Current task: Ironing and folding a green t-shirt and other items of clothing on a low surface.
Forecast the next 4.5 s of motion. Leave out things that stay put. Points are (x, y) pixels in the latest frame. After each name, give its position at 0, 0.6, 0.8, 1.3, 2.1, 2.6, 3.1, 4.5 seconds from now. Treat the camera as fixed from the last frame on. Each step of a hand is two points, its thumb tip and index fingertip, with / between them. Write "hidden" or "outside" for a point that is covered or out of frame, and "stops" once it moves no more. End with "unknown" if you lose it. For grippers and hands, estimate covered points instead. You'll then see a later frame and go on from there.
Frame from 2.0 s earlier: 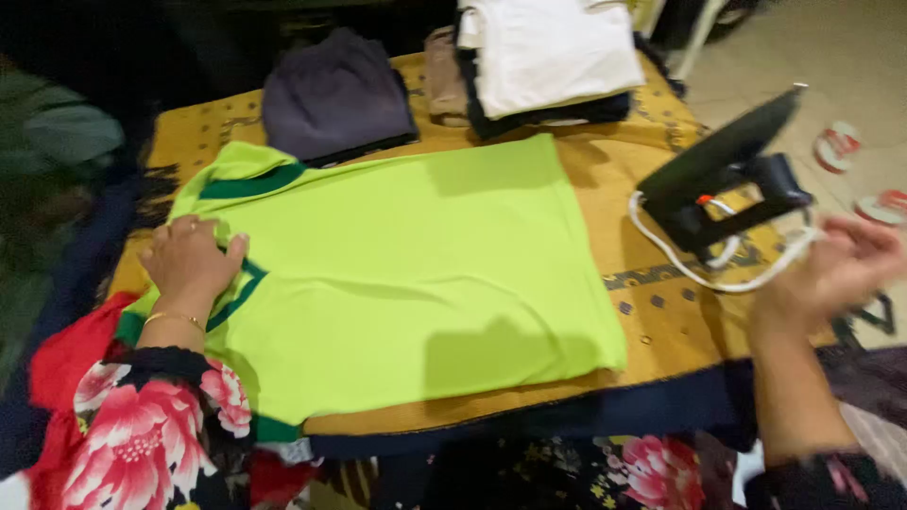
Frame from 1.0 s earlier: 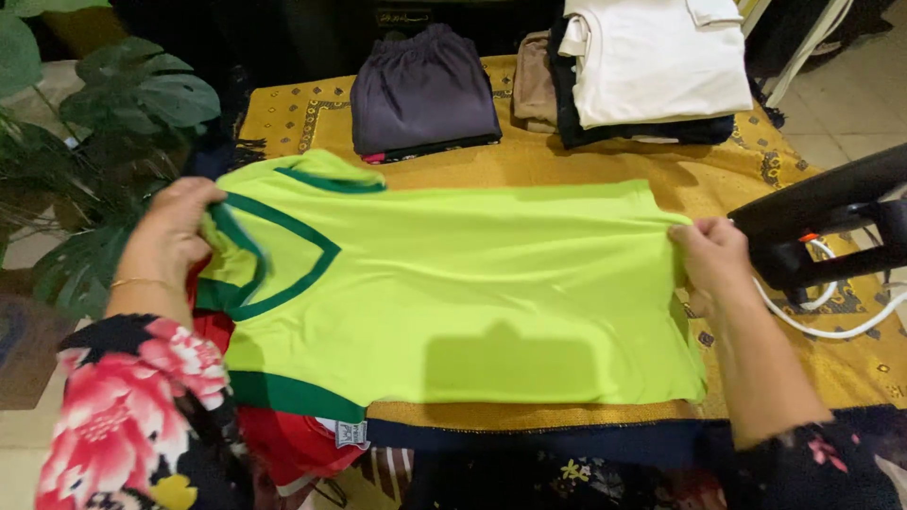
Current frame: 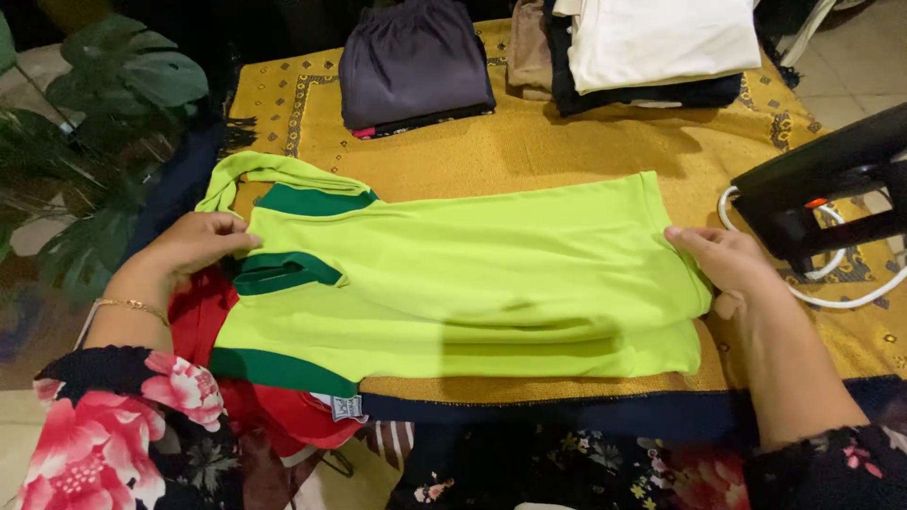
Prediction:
lime green shirt with dark green trim: (461, 283) (466, 262) (470, 260) (459, 245) (430, 114) (455, 199) (454, 237) (454, 235)
left hand: (255, 237)/(252, 246) (148, 126)/(152, 109) (159, 110)/(154, 62) (184, 130)/(170, 76) outside (218, 258)/(213, 247) (217, 337)/(208, 321) (277, 158)/(267, 185)
right hand: (669, 236)/(676, 243) (775, 215)/(780, 167) (792, 205)/(779, 166) (746, 206)/(767, 157) (773, 30)/(745, 51) (701, 251)/(688, 216) (738, 296)/(705, 263) (641, 239)/(645, 219)

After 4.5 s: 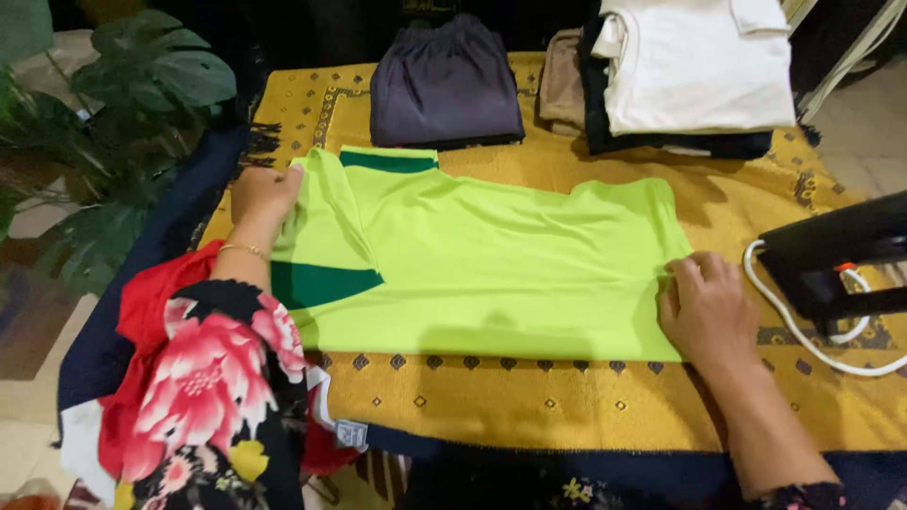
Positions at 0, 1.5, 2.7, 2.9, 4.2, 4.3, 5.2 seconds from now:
lime green shirt with dark green trim: (475, 266) (501, 263) (482, 263) (479, 261) (461, 262) (461, 264) (480, 263)
left hand: (301, 170)/(288, 196) (376, 264)/(395, 253) (301, 242)/(307, 223) (299, 244)/(308, 223) (294, 284)/(306, 259) (295, 283)/(306, 260) (303, 302)/(325, 272)
right hand: (666, 290)/(670, 270) (421, 211)/(439, 200) (540, 322)/(549, 257) (586, 312)/(578, 269) (638, 267)/(650, 272) (639, 258)/(648, 262) (701, 293)/(694, 264)

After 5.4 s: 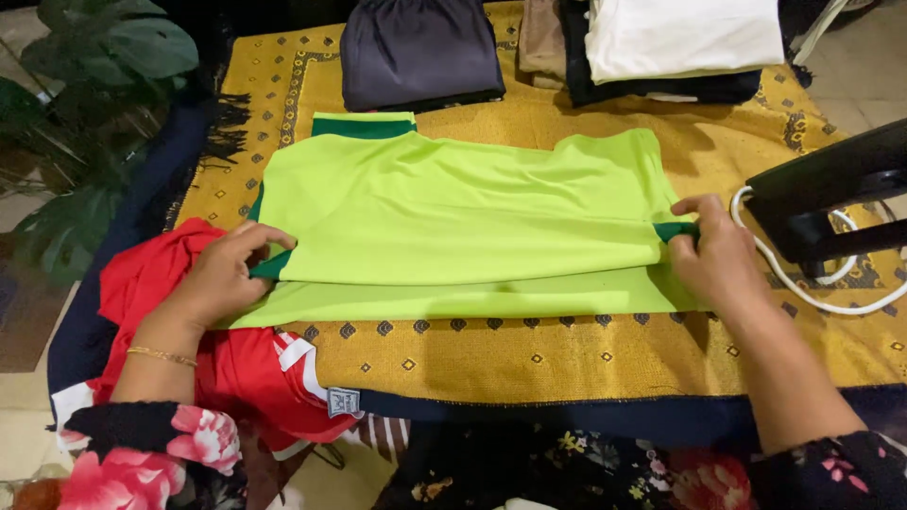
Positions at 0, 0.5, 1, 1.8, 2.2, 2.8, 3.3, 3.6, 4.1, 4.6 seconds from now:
lime green shirt with dark green trim: (468, 227) (468, 225) (466, 227) (446, 230) stops
black iron with white cord: (830, 201) (830, 201) (830, 201) (830, 201) (830, 201) (816, 137) (608, 228) (606, 245) (571, 252) (534, 261)
left hand: (272, 278)/(288, 248) (254, 302)/(269, 278) (250, 322)/(251, 305) (393, 278)/(401, 227) (456, 268)/(462, 221) (442, 280)/(444, 226) (414, 287)/(411, 225) (412, 286)/(409, 224) (403, 285)/(397, 215) (346, 300)/(332, 222)
right hand: (679, 241)/(683, 214) (686, 248)/(700, 223) (625, 287)/(614, 269) (656, 260)/(671, 234) (863, 268)/outside (830, 98)/(888, 108) (563, 212)/(611, 178) (567, 245)/(607, 204) (527, 249)/(572, 208) (492, 267)/(522, 218)

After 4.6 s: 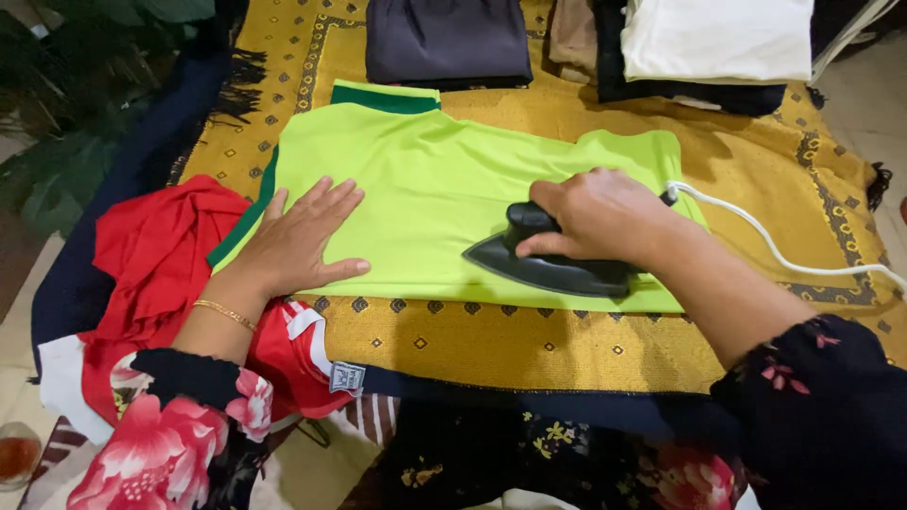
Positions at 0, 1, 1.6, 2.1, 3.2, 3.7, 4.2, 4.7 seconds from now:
lime green shirt with dark green trim: (446, 213) (458, 208) (472, 204) (476, 206) (466, 206) (485, 203) (469, 209) (480, 218)
black iron with white cord: (556, 252) (464, 234) (424, 218) (414, 194) (436, 210) (360, 248) (487, 252) (595, 261)
left hand: (363, 272)/(356, 192) (252, 275)/(254, 258) (242, 269)/(247, 238) (245, 264)/(249, 261) (241, 268)/(234, 255) (249, 263)/(248, 241) (241, 259)/(243, 255) (247, 260)/(251, 257)
right hand: (519, 252)/(551, 208) (428, 247)/(460, 199) (378, 213)/(414, 171) (373, 183)/(411, 147) (399, 195)/(443, 157) (314, 247)/(335, 198) (444, 244)/(477, 201) (540, 240)/(581, 206)

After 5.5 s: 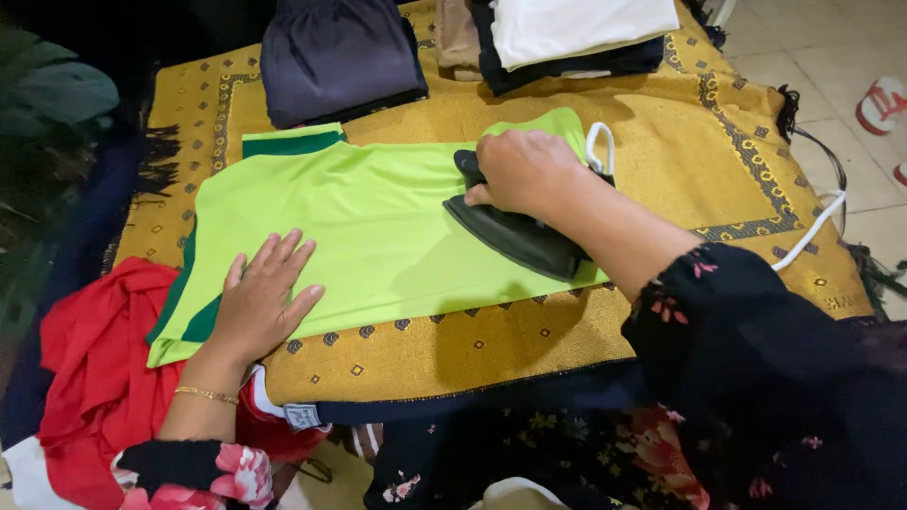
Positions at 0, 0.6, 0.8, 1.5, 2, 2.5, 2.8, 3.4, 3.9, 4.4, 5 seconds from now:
black iron with white cord: (517, 220) (592, 206) (596, 195) (739, 94) (750, 138) (739, 146) stops
left hand: (319, 291)/(309, 243) (318, 294)/(307, 246) (317, 293)/(307, 246) (318, 292)/(308, 245) (316, 292)/(305, 243) (298, 314)/(286, 278) (270, 329)/(268, 302) (249, 325)/(246, 310) (258, 339)/(247, 320) (286, 229)/(269, 198) (279, 158)/(243, 152)
right hand: (468, 203)/(498, 165) (544, 189)/(582, 155) (554, 173)/(592, 136) (763, 89)/(805, 91) (762, 152)/(791, 152) (684, 229)/(718, 223) (618, 235)/(640, 235) (640, 237)/(656, 231) (629, 257)/(648, 225) (584, 198)/(583, 198) (547, 145)/(536, 115)

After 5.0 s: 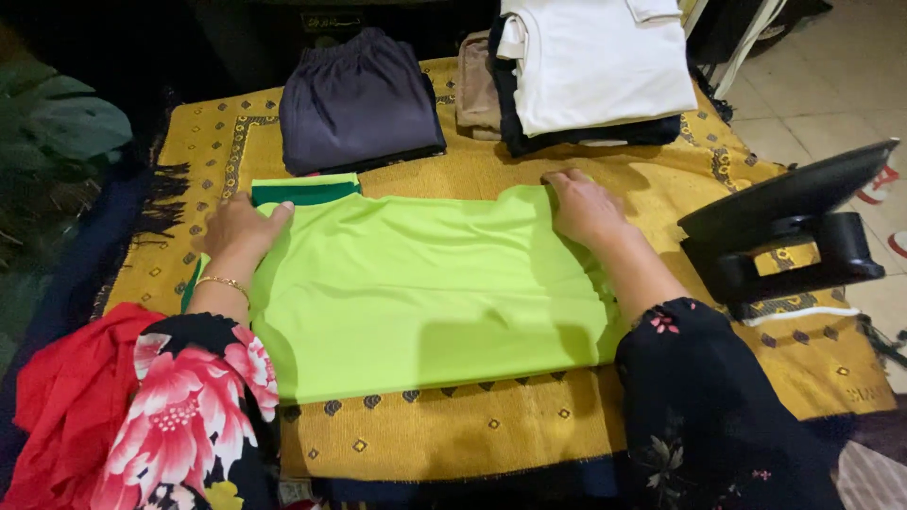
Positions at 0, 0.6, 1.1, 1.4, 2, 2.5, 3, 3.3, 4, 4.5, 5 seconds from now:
lime green shirt with dark green trim: (418, 290) (420, 287) (414, 320) (410, 320) (402, 313) (404, 314) (410, 312) (412, 314) (424, 314) stops
left hand: (290, 210)/(253, 202) (229, 216)/(209, 204) (217, 322)/(214, 303) (212, 325)/(211, 311) (191, 259)/(193, 251) (221, 279)/(237, 265) (203, 259)/(206, 246) (196, 255)/(203, 251) (247, 270)/(252, 261) (218, 274)/(241, 265) (217, 265)/(250, 275)
right hand: (561, 208)/(549, 177) (607, 207)/(610, 193) (632, 267)/(626, 259) (640, 277)/(628, 271) (582, 242)/(577, 232) (608, 237)/(602, 226) (370, 278)/(375, 280) (290, 281)/(320, 304) (263, 279)/(286, 287) (242, 309)/(269, 309) (281, 396)/(284, 384)

